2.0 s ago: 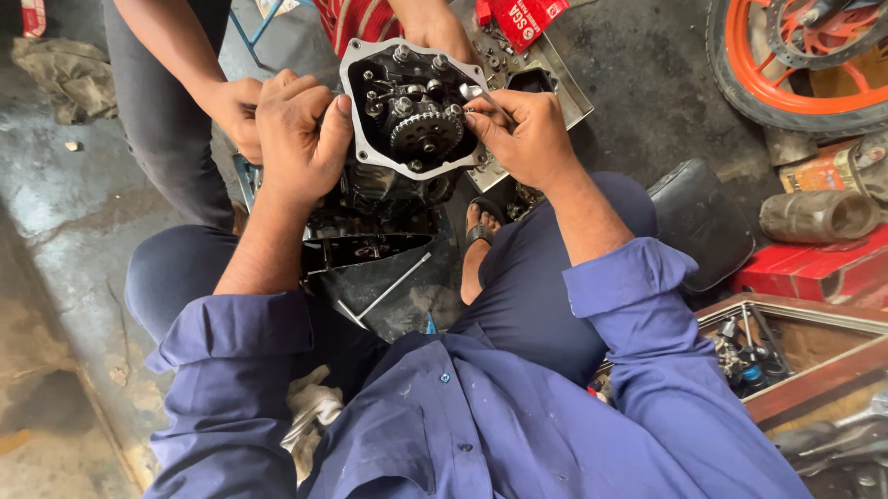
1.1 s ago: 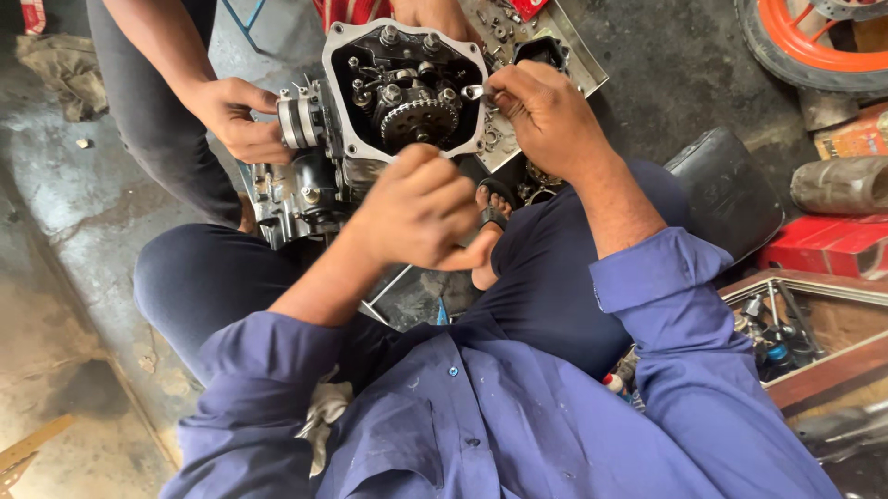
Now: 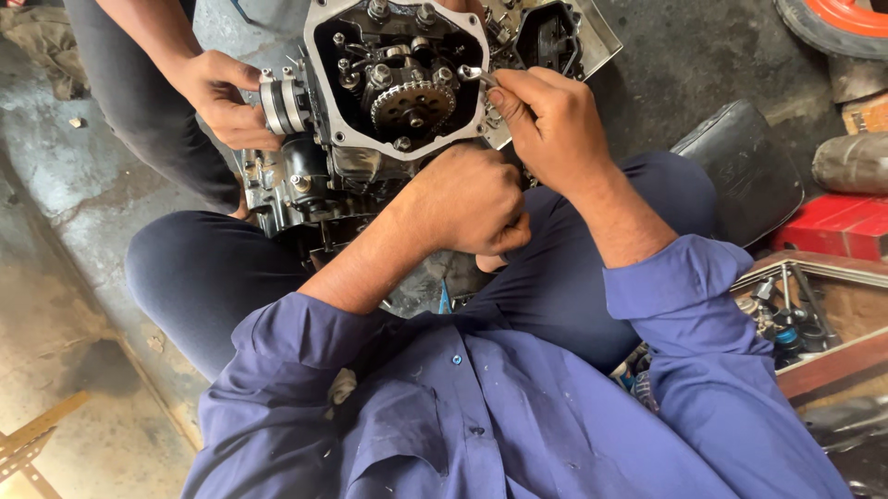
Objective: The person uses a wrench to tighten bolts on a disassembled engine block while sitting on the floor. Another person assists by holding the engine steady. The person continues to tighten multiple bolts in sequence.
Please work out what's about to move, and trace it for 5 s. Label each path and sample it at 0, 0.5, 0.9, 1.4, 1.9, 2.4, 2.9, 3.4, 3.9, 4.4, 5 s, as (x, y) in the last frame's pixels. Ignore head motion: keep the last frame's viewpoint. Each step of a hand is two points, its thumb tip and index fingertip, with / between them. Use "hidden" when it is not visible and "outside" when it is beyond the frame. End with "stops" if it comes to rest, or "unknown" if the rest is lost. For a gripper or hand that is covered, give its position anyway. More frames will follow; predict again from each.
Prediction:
silver offset ring wrench: (506, 91) (510, 99) (512, 106) (492, 50) (485, 44) (484, 48) (484, 47) (511, 72) (498, 80) (504, 71) (510, 59)
left hand: (520, 221)/(485, 215) (533, 217)/(497, 206) (532, 225)/(497, 216) (447, 140)/(404, 141) (415, 106)/(397, 121) (399, 98)/(391, 120) (373, 93)/(370, 128) (364, 86)/(360, 126) (389, 81)/(378, 116) (439, 108)/(407, 128) outside
right hand: (490, 91)/(494, 75) (508, 101)/(521, 94) (515, 125)/(520, 101) (468, 73)/(481, 49) (468, 59)/(471, 45) (472, 64)/(477, 54) (469, 66)/(476, 55) (526, 102)/(506, 48) (503, 123)/(507, 55) (514, 93)/(497, 47) (509, 63)/(493, 40)

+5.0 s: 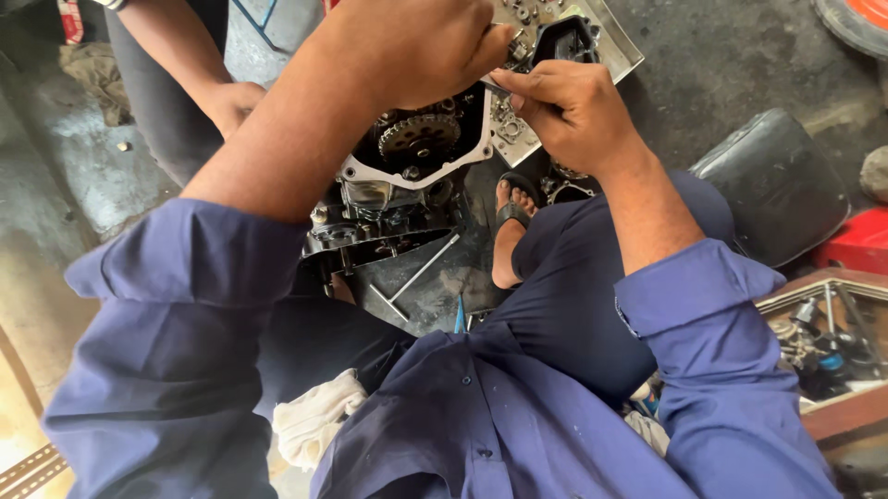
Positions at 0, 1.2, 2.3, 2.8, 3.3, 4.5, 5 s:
left hand: (496, 33)/(459, 37) (459, 70)/(451, 60) unknown
right hand: (513, 96)/(496, 76) (509, 102)/(493, 80) (513, 105)/(499, 87) (518, 103)/(500, 85) (516, 103)/(501, 87) (517, 101)/(497, 85) (517, 103)/(501, 93)

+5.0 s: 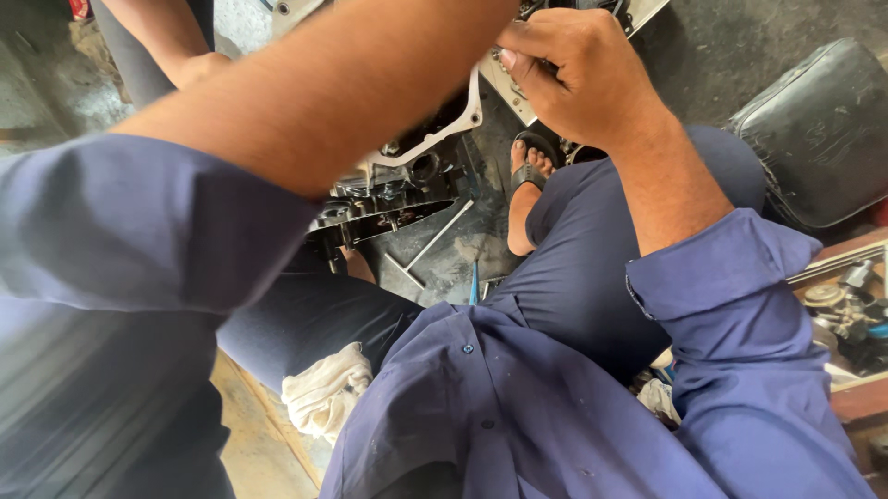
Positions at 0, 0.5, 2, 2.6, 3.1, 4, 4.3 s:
silver offset ring wrench: (513, 54) (504, 52) (497, 106) (480, 104) (506, 104) (529, 45) (518, 41)
right hand: (515, 55)/(496, 45) (511, 62)/(487, 33) (531, 156)/(527, 156) (487, 161)/(480, 155) (491, 75)/(471, 34) (523, 30)/(519, 62) (530, 35)/(527, 31)

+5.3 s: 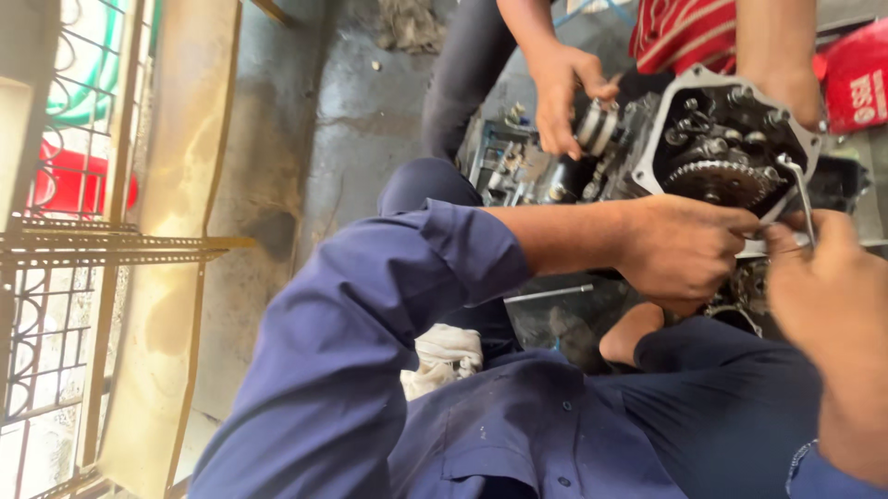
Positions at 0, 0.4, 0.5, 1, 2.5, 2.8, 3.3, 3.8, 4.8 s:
silver offset ring wrench: (809, 222) outside outside (852, 158) (830, 184) (831, 177) (832, 180) (831, 169) outside
small dark metal hand tool: hidden hidden hidden hidden hidden hidden (612, 288) (711, 109) (722, 124)
left hand: (687, 304)/(680, 272) (692, 362)/(660, 330) (659, 370)/(624, 342) (658, 375)/(618, 347) (653, 367)/(615, 341) (651, 364)/(613, 338) (644, 272)/(625, 289) (716, 126)/(717, 110) (719, 121)/(701, 117)
right hand: (779, 237)/(802, 241) (879, 207)/(880, 200) (852, 195)/(857, 191) (811, 174)/(826, 160) (801, 197)/(820, 181) (802, 195)/(817, 187) (805, 188)/(821, 170) (801, 182)/(820, 163) (833, 167)/(854, 147)

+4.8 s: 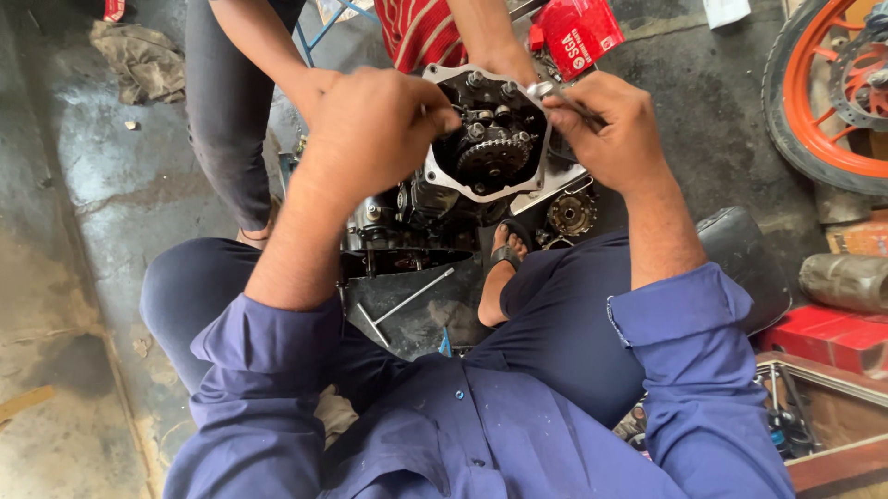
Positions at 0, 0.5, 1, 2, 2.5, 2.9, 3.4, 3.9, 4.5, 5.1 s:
silver offset ring wrench: (580, 109) (541, 114) (533, 108) (532, 111) (532, 109) (533, 111) (541, 128) (531, 129) (527, 111) (531, 107)
left hand: (448, 109)/(435, 109) (423, 102)/(410, 97) (419, 99)/(408, 94) (429, 104)/(422, 97) (428, 103)/(420, 97) (432, 104)/(413, 96) (430, 107)/(426, 96) stops
right hand: (543, 120)/(548, 101) (532, 128)/(531, 106) (528, 129)/(532, 108) (529, 126)/(531, 109) (529, 126)/(531, 106) (529, 126)/(532, 106) (529, 145)/(534, 124) (529, 148)/(537, 132) (523, 129)/(532, 110) (527, 128)/(532, 112)

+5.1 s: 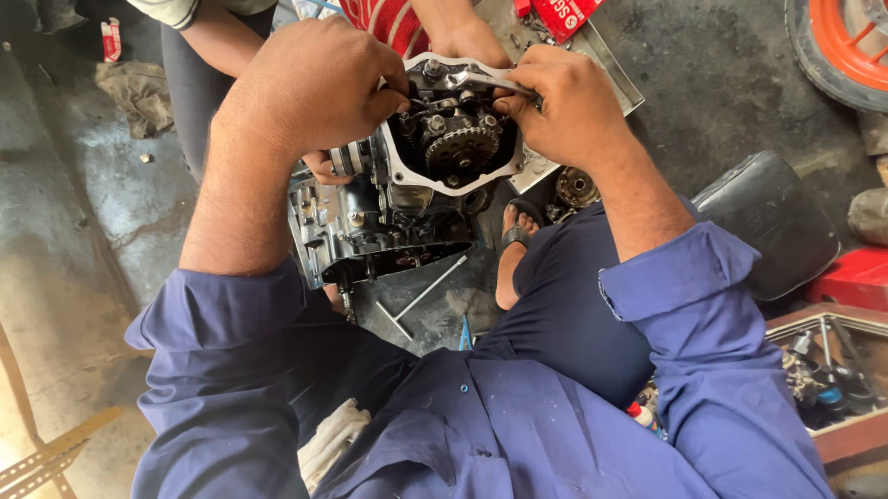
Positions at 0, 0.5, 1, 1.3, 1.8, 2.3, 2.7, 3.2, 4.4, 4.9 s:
silver offset ring wrench: (502, 83) (507, 81) (504, 72) (505, 71) (505, 69) (558, 70) (531, 122) (520, 125) (534, 111) (528, 116)
small dark metal hand tool: (409, 100) (406, 95) (409, 87) (408, 88) (406, 87) (423, 57) (442, 22) (512, 54) (510, 78) (507, 79)
left hand: (393, 94)/(392, 88) (392, 92)/(391, 87) (392, 95)/(386, 91) (393, 96)/(386, 90) (392, 97)/(386, 89) (409, 89)/(407, 60) (451, 37)/outside (539, 74)/(531, 41) (512, 92)/(518, 69) (509, 90)/(513, 65)
right hand: (502, 106)/(504, 88) (500, 102)/(502, 80) (499, 97)/(503, 75) (501, 94)/(503, 76) (503, 96)/(503, 79) (560, 95)/(545, 51) (546, 163)/(533, 101) (531, 178)/(527, 106) (532, 122)/(506, 92) (527, 122)/(503, 92)

